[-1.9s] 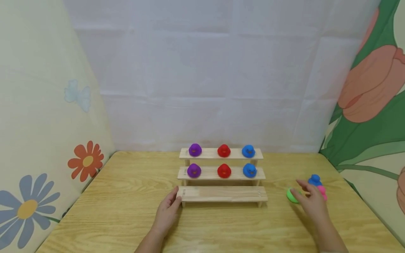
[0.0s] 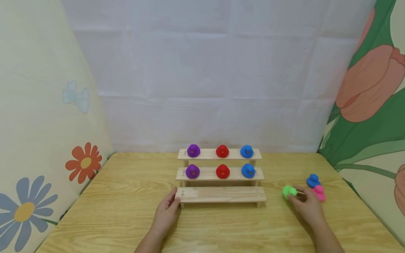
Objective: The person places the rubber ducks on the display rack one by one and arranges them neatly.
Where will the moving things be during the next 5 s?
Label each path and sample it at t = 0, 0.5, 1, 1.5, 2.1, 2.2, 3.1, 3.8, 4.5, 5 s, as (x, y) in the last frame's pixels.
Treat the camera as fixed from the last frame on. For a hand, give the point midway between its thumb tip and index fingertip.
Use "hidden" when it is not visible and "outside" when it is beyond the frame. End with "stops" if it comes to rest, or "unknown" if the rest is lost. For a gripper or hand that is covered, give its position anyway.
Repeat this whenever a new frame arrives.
green rubber duck: (289, 191) (280, 189) (263, 192) (250, 191) (227, 191) (223, 191) (198, 191) (193, 191) stops
right hand: (275, 189) (265, 188) (249, 190) (235, 191) (213, 191) (209, 191) (183, 191) (177, 190) (176, 189) (187, 189)

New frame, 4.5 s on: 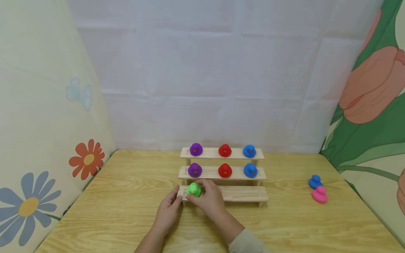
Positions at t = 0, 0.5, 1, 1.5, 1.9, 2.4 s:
right hand: (178, 188) (189, 187) (212, 186) (239, 185) (263, 181) (289, 183)

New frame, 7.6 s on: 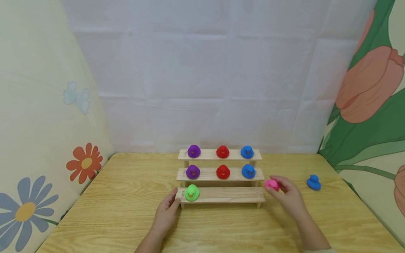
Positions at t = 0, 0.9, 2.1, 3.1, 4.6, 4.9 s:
pink rubber duck: (271, 186) (244, 190) (224, 193) stops
right hand: (255, 179) (226, 185) (206, 191) (208, 190) (262, 181) (274, 179)

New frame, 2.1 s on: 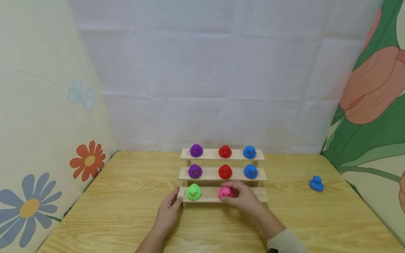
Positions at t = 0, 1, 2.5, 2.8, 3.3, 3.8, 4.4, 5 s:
right hand: (208, 190) (210, 189) (265, 181) (276, 179) (295, 175) (299, 175) (299, 175) (293, 177)

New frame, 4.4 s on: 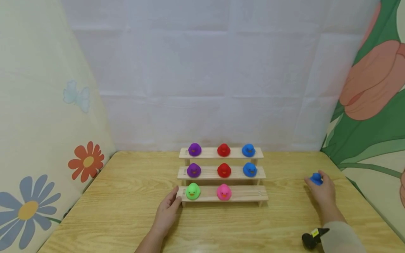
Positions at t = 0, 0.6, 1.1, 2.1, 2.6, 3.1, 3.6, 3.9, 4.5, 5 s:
blue rubber duck: (316, 179) (309, 180) (306, 181) (304, 183) (302, 183) (297, 182) (283, 182) (275, 184) (258, 191) (253, 191)
right hand: (299, 172) (293, 175) (290, 177) (284, 178) (284, 179) (280, 177) (268, 177) (260, 179) (243, 187) (237, 188)

